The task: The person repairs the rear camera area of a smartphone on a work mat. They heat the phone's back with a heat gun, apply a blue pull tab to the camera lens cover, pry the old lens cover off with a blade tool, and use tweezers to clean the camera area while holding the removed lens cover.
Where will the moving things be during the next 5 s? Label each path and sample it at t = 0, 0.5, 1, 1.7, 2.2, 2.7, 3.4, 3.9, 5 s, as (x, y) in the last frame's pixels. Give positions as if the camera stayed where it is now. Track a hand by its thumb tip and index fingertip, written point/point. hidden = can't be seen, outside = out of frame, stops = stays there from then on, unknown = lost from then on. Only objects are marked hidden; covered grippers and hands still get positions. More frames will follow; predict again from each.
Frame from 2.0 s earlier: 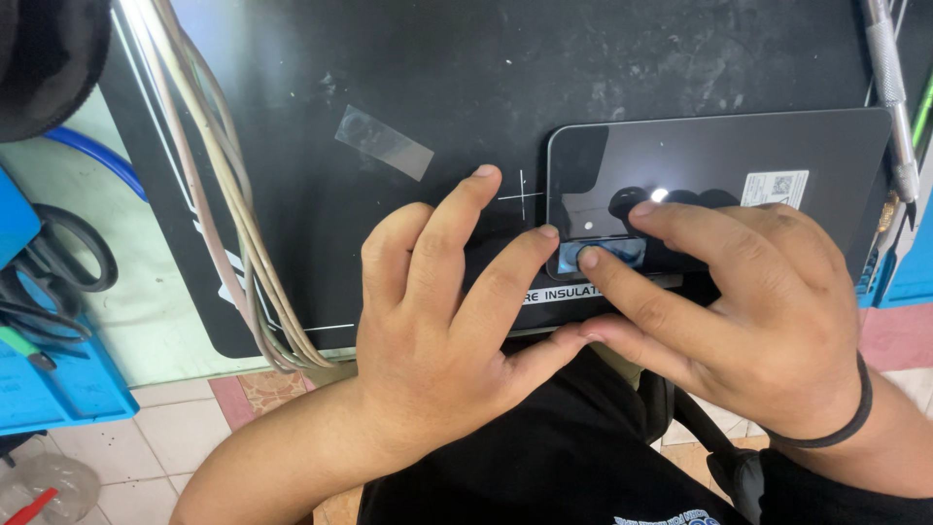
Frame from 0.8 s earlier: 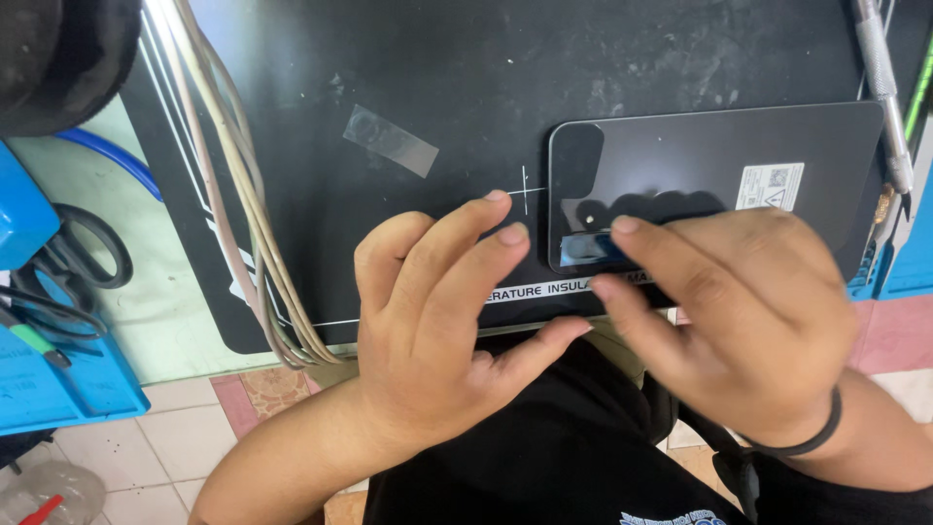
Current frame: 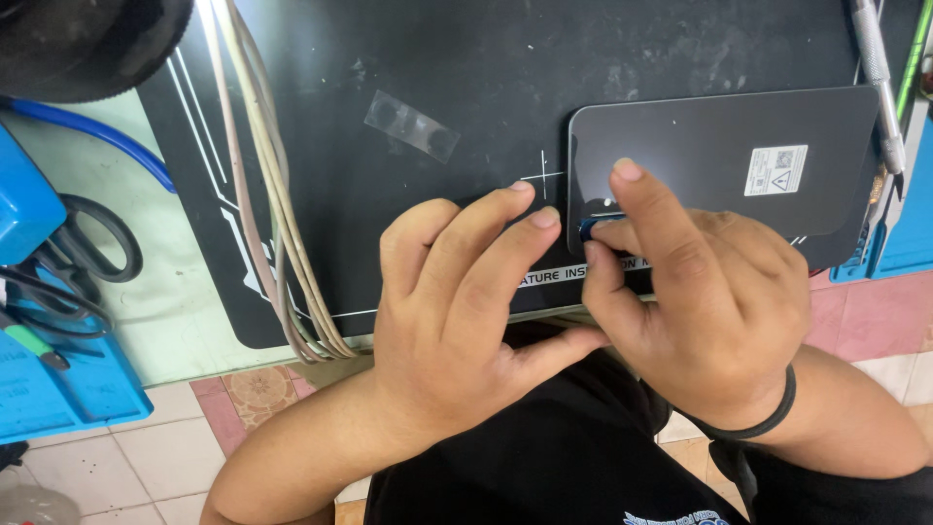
blue protective film tab: (590, 227) (599, 225) (606, 223) (610, 223) (623, 224) (641, 222) (633, 225) (626, 225) (634, 225)
left hand: (603, 321)/(542, 214) (614, 324)/(570, 235) (601, 328)/(594, 234) (609, 316)/(588, 228) (611, 313)/(601, 229) (616, 308)/(601, 229) (622, 289)/(577, 218) (616, 283)/(572, 225) (614, 279)/(567, 230)
right hand: (605, 220)/(628, 167) (625, 218)/(678, 177) (629, 218)/(698, 158) (630, 211)/(678, 161) (656, 218)/(696, 181) (685, 217)/(714, 213) (680, 246)/(703, 193) (666, 242)/(691, 212) (674, 246)/(702, 205)

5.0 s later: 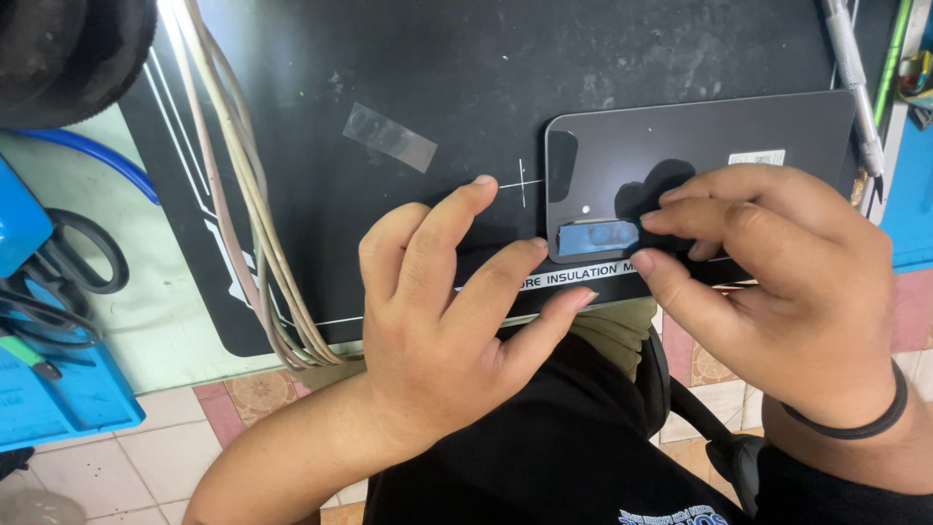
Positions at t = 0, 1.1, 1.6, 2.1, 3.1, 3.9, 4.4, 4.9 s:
right hand: (640, 257)/(664, 218) (646, 256)/(668, 216) (641, 258)/(666, 216) (639, 260)/(664, 213) (637, 260)/(663, 210) (632, 262)/(655, 228) (632, 248)/(636, 223) (630, 251)/(639, 224)

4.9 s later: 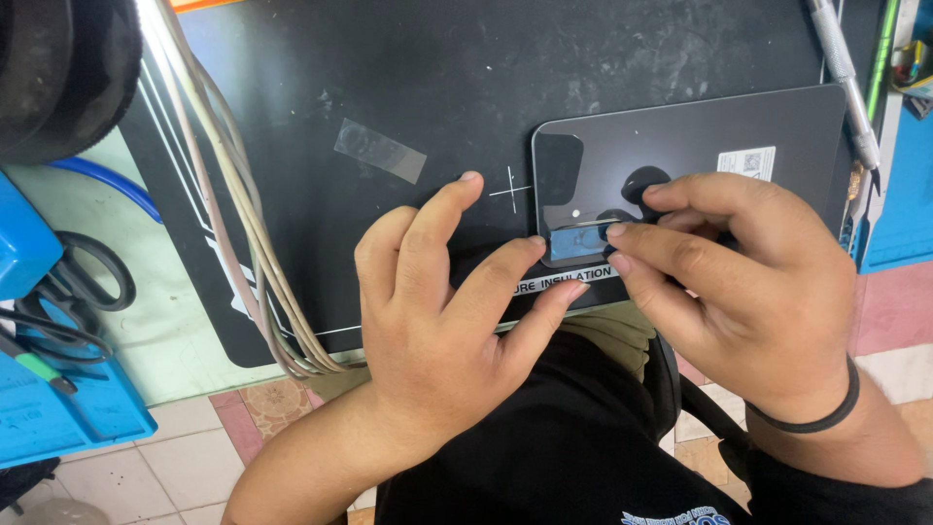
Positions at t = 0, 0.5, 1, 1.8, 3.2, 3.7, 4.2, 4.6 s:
blue protective film tab: (582, 241) (588, 241) (589, 242) (569, 250) (620, 243) stops
silver craft knife: hidden hidden hidden outside hidden hidden hidden (840, 262)
left hand: (573, 280)/(527, 240) (567, 279)/(524, 243) (557, 271)/(550, 223) (536, 274)/(532, 238) (585, 300)/(611, 281) (651, 257)/(698, 186) (619, 247)/(686, 201) (608, 251)/(635, 206)
right hand: (621, 248)/(627, 222) (626, 253)/(652, 213) (628, 252)/(639, 214) (610, 253)/(625, 231) outside unknown

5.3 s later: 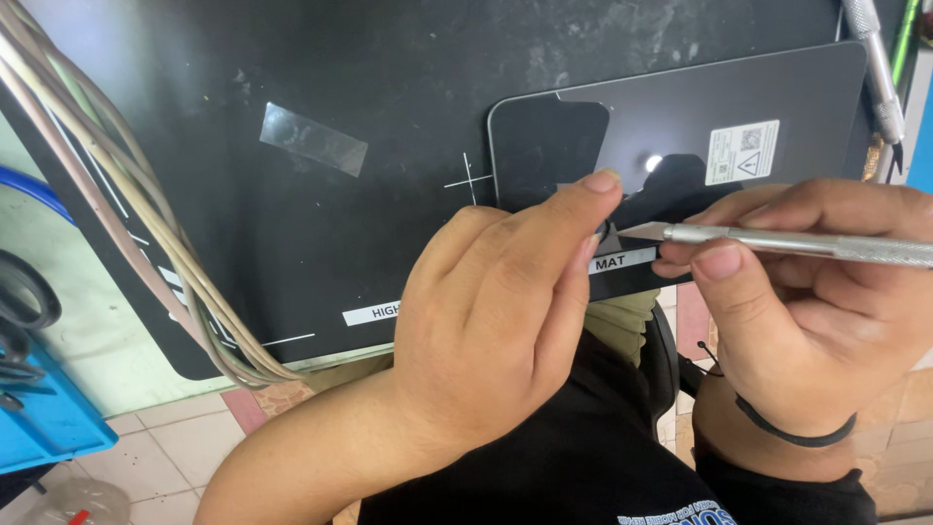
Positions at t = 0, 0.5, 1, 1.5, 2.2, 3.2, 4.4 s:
silver craft knife: (787, 244) (787, 245) (788, 247) (794, 247) (798, 250) (754, 196) (758, 226)
left hand: (569, 240)/(578, 200) (561, 248)/(575, 201) (564, 247)/(571, 210) (568, 244)/(568, 214) (568, 273)/(559, 217) (524, 258)/(503, 184) (543, 261)/(539, 250)
right hand: (720, 234)/(777, 218) (719, 233)/(781, 221) (718, 240)/(778, 221) (724, 237)/(784, 223) (743, 240)/(801, 231) (655, 204)/(730, 178) (627, 224)/(695, 193)

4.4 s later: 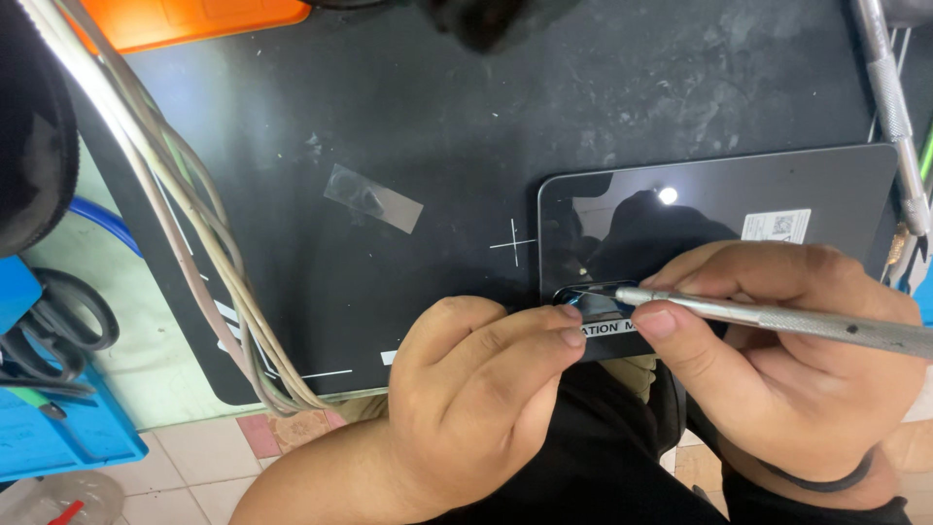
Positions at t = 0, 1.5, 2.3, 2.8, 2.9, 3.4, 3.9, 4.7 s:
blue protective film tab: (595, 303) (595, 303) (595, 303) hidden hidden hidden (551, 317) (557, 304)
silver craft knife: (773, 318) hidden outside stops
left hand: (567, 330)/(567, 332) (523, 367)/(490, 361) (531, 380)/(485, 345) (512, 381)/(456, 354) (510, 384)/(455, 356) (511, 382)/(454, 352) (510, 389)/(452, 349) (505, 387)/(444, 348)

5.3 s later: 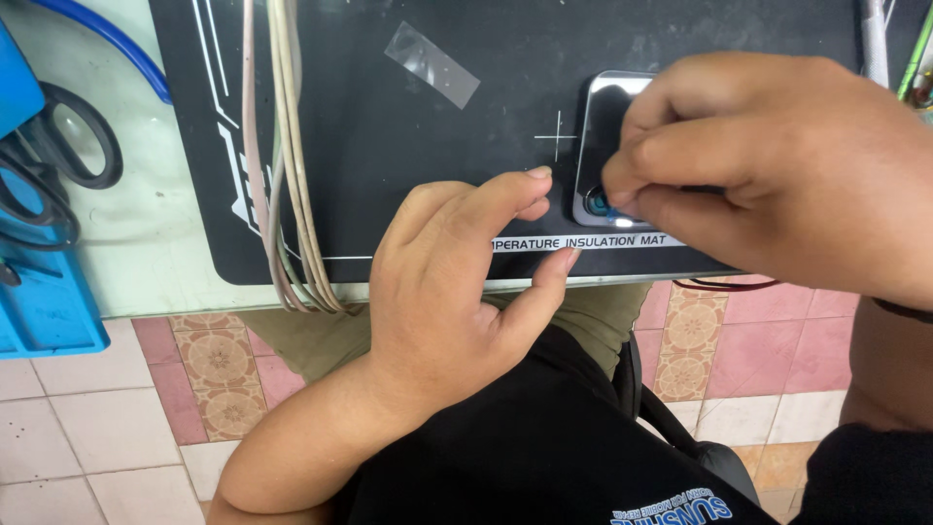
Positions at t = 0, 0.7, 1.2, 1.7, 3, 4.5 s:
blue protective film tab: (599, 201) hidden hidden outside hidden hidden
left hand: (564, 250)/(541, 176) (556, 248)/(534, 179) (549, 248)/(524, 182) (529, 263)/(489, 181) (552, 244)/(518, 160) (580, 201)/(550, 106)
right hand: (632, 204)/(621, 189) (800, 154)/(804, 140) (815, 135)/(821, 123) (926, 184)/outside (856, 273)/(859, 259) (720, 195)/(719, 205)

